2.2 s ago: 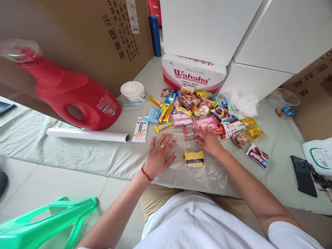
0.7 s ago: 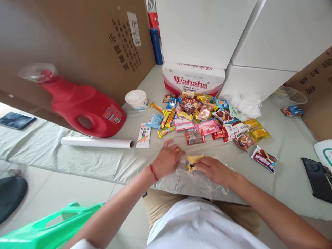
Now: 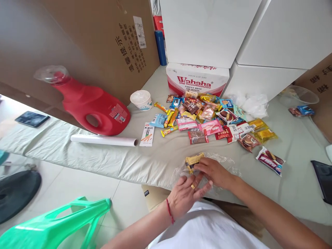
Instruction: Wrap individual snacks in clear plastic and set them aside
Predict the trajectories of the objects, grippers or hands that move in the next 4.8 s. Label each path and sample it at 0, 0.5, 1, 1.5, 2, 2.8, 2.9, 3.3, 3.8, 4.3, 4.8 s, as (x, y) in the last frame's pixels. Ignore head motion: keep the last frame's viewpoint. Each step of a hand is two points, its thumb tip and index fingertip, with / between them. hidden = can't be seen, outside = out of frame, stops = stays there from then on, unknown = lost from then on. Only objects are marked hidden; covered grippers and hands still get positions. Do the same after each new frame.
yellow snack packet: (194, 162) (195, 161) (194, 159) (191, 156) (189, 155) (187, 161) (186, 160) (192, 159) stops
clear plastic sheet: (205, 169) (190, 173) (189, 174) (185, 169) (192, 167) (191, 163) (192, 165) (200, 172) (200, 170) (200, 167) (198, 167)
left hand: (197, 190)/(210, 185) (186, 197)/(192, 200) (172, 175)/(175, 175) (171, 171)/(172, 173) (178, 136)/(176, 140) (165, 155)/(166, 153) (178, 166)/(186, 164) (188, 159)/(192, 154) stops
right hand: (201, 170)/(194, 170) (201, 169)/(189, 170) (203, 169)/(189, 167) (195, 170)/(182, 162) (192, 166)/(183, 159) (189, 158)/(182, 153) (189, 158)/(181, 153) (189, 156)/(185, 150) (199, 151)/(197, 147) (204, 167)/(205, 167) (205, 172)/(206, 174)

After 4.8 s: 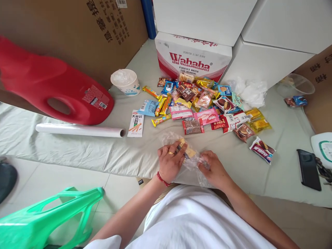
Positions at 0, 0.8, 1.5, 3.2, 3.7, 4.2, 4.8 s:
yellow snack packet: (188, 150) (174, 146) (178, 144) (279, 121) (281, 98) (285, 99) (285, 99)
clear plastic sheet: (192, 159) (168, 145) (178, 144) (279, 121) (281, 98) (285, 99) (285, 99)
left hand: (182, 153)/(188, 144) (166, 144)/(159, 135) (182, 154)/(184, 145) (181, 141)/(184, 132) unknown
right hand: (199, 163)/(200, 165) (175, 152)/(171, 146) (183, 153)/(177, 140) (278, 122)/(282, 126) (285, 91)/(286, 92) (253, 95)/(253, 89) (254, 84)/(260, 85)

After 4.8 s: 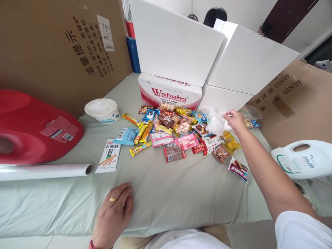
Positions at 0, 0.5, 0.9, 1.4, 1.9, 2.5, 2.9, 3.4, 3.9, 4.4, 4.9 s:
clear plastic sheet: (217, 123) (202, 143) (187, 162) (186, 161) (186, 161) (184, 160) (180, 158) (188, 163) (195, 171) (187, 168) (182, 171)
left hand: (129, 195)/(134, 192) (127, 195)/(132, 192) (175, 158)/(178, 163) (188, 170)/(186, 163) (182, 161)/(181, 164) (174, 151)/(171, 154) (174, 151)/(170, 156) (174, 151)/(169, 150) (176, 153)/(171, 153) (168, 147)/(168, 154) (158, 147)/(159, 150)

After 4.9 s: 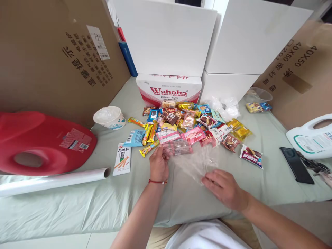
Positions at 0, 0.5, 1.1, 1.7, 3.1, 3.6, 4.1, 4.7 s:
clear plastic sheet: (192, 163) (197, 180) (206, 185) (206, 178) (194, 183) (196, 183) (199, 189) (188, 189)
left hand: (164, 143)/(167, 146) (167, 169)/(168, 166) (162, 211)/(153, 198) (199, 173)/(196, 169) (162, 171)/(162, 183) (161, 170)/(162, 173) (166, 170)/(166, 175) (167, 203)/(162, 211)
right hand: (207, 181)/(200, 180) (220, 188)/(218, 177) (200, 162)/(197, 161) (199, 171)/(200, 156) (219, 179)/(220, 180) (221, 162)/(219, 159) (182, 177)/(174, 171) (178, 169)/(175, 151)

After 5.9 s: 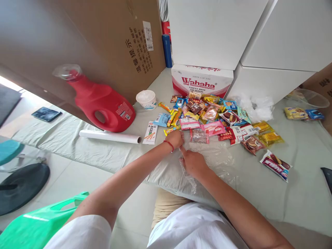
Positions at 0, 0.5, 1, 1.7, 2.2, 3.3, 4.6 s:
clear plastic sheet: (210, 166) (210, 163) (210, 172) (200, 169) (197, 174) stops
red-edged brown snack packet: (199, 136) (199, 136) (199, 136) (199, 136) (199, 135) (189, 152) (189, 152)
left hand: (182, 142)/(183, 142) (184, 139)/(183, 140) (196, 159)/(196, 156) (189, 154)/(189, 143) (184, 152)/(183, 141) (184, 148)/(185, 138) (182, 151)/(180, 139)
right hand: (182, 158)/(180, 147) (176, 180)/(174, 174) (166, 176)/(163, 173) (209, 162)/(207, 150) (208, 133)/(203, 127) (208, 155)/(205, 144) (207, 119)/(208, 107)

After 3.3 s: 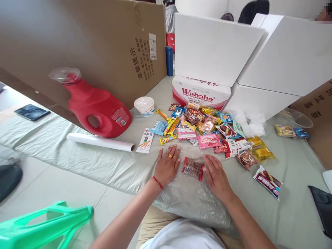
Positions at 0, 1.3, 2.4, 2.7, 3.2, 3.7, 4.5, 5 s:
pale pink snack packet: (207, 125) (202, 125) (193, 179) (196, 170) (187, 175) (187, 171) (191, 167) (186, 168)
right hand: (203, 169)/(200, 157) (203, 131)/(204, 119) (193, 186)/(185, 169) (196, 172)/(194, 162) (187, 181)/(185, 160) (192, 177)/(187, 167) (191, 173)/(189, 158) (190, 176)/(184, 160)

